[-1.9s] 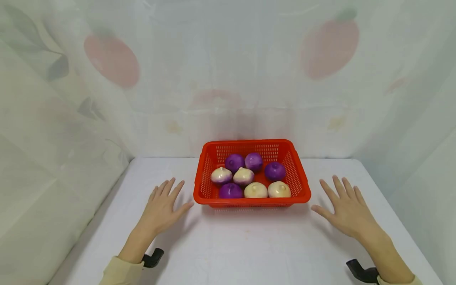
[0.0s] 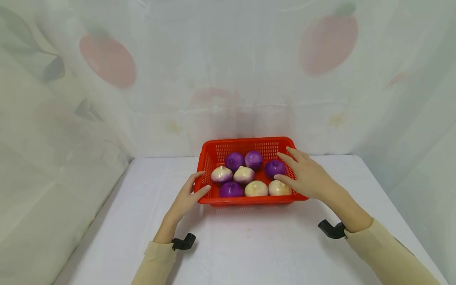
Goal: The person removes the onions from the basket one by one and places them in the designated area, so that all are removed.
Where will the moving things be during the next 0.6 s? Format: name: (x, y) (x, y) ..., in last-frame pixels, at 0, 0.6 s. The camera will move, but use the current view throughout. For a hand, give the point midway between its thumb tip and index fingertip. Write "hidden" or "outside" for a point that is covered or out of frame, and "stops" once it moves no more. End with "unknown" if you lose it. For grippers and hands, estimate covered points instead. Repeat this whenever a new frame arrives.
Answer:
right hand: (273, 167) (259, 163)

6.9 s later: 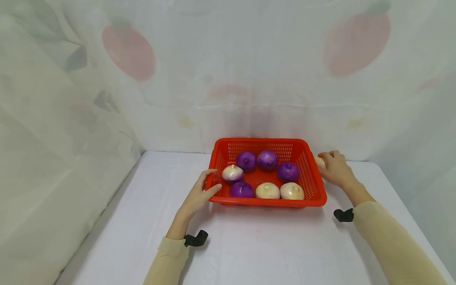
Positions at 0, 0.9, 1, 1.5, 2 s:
right hand: (314, 162) (322, 156) (323, 154) (316, 149) (298, 150)

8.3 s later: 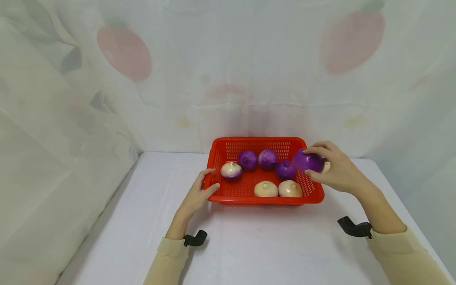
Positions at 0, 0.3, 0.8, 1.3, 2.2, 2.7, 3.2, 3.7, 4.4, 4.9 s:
purple onion: (309, 162) (319, 162) (333, 158) (343, 153) (342, 162) (343, 165) stops
right hand: (301, 165) (313, 166) (327, 160) (336, 153) (337, 162) (337, 164) (341, 152) (330, 144) (313, 143) (295, 147)

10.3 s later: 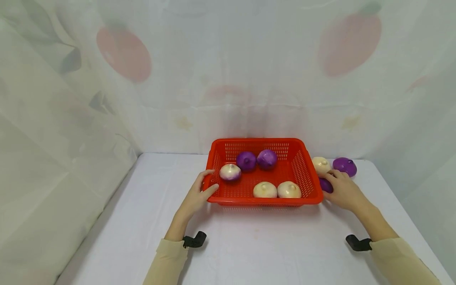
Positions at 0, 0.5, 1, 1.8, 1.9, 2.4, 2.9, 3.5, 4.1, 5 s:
white onion with purple base: (265, 190) (265, 190) (265, 190) (265, 190) (265, 190) (265, 190) (265, 190) (263, 189) (265, 180) (273, 174)
right hand: (317, 184) (321, 177) (319, 162) (283, 169) (280, 169) (268, 178) (260, 186) (256, 189) (254, 186) (263, 180)

